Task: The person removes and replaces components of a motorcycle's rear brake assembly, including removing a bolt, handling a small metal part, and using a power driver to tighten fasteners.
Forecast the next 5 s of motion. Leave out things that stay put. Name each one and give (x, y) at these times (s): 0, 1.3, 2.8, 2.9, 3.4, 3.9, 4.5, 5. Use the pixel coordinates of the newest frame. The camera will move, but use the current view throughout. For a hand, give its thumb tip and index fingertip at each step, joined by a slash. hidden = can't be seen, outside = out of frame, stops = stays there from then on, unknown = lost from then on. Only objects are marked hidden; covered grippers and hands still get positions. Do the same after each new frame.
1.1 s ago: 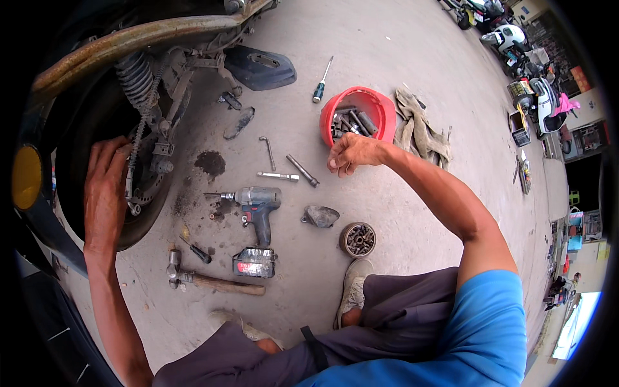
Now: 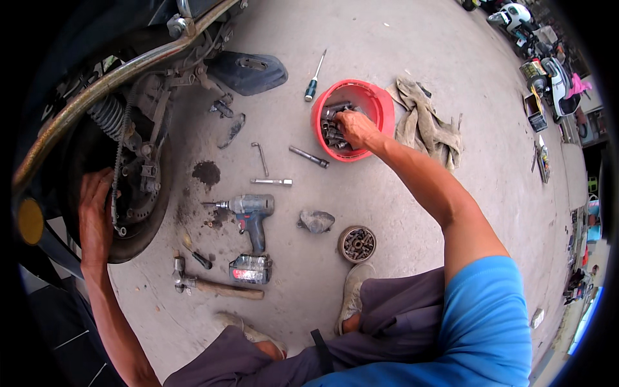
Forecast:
long dark metal socket: hidden (359, 96) (152, 177) (154, 179) (153, 172) (150, 177) (150, 181) (157, 173)
left hand: (108, 193)/(110, 177) (115, 190)/(119, 171) (126, 215)/(128, 208) (125, 212)/(130, 206) (118, 205)/(119, 199) (112, 212)/(104, 202) (114, 201)/(102, 188) (124, 186)/(119, 164)
right hand: (341, 131)/(339, 126) (363, 86)/(357, 87) (155, 183)/(150, 169) (154, 173)/(149, 175) (162, 176)/(157, 173) (150, 174)/(155, 173) (150, 189)/(152, 183) (158, 185)/(159, 177)

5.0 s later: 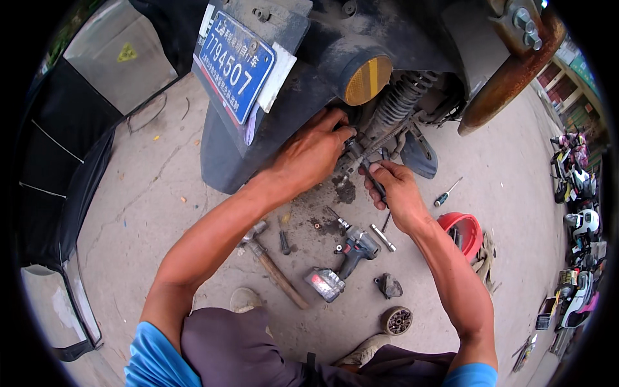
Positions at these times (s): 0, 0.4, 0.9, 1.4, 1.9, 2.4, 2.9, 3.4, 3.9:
long dark metal socket: (369, 170) (364, 165) (365, 205) (354, 218) (356, 218) (362, 202) (360, 198) (364, 194) (366, 201)
small silver bolt: hidden hidden (343, 178) (332, 206) (335, 208) (341, 186) (339, 183) (345, 187) (346, 191)
left hand: (335, 146)/(350, 130) (336, 145)/(349, 134) (336, 178)/(347, 167) (325, 213)/(327, 199) (325, 211)/(328, 197) (331, 189)/(331, 175) (331, 186)/(332, 174) (339, 192)/(340, 178) (341, 194)/(343, 181)
right hand: (364, 178)/(363, 172) (362, 168)/(364, 169) (358, 193)/(352, 185) (341, 215)/(335, 209) (346, 218)/(342, 208) (356, 199)/(351, 193) (357, 197)/(355, 197) (371, 198)/(375, 194) (366, 205)/(367, 196)

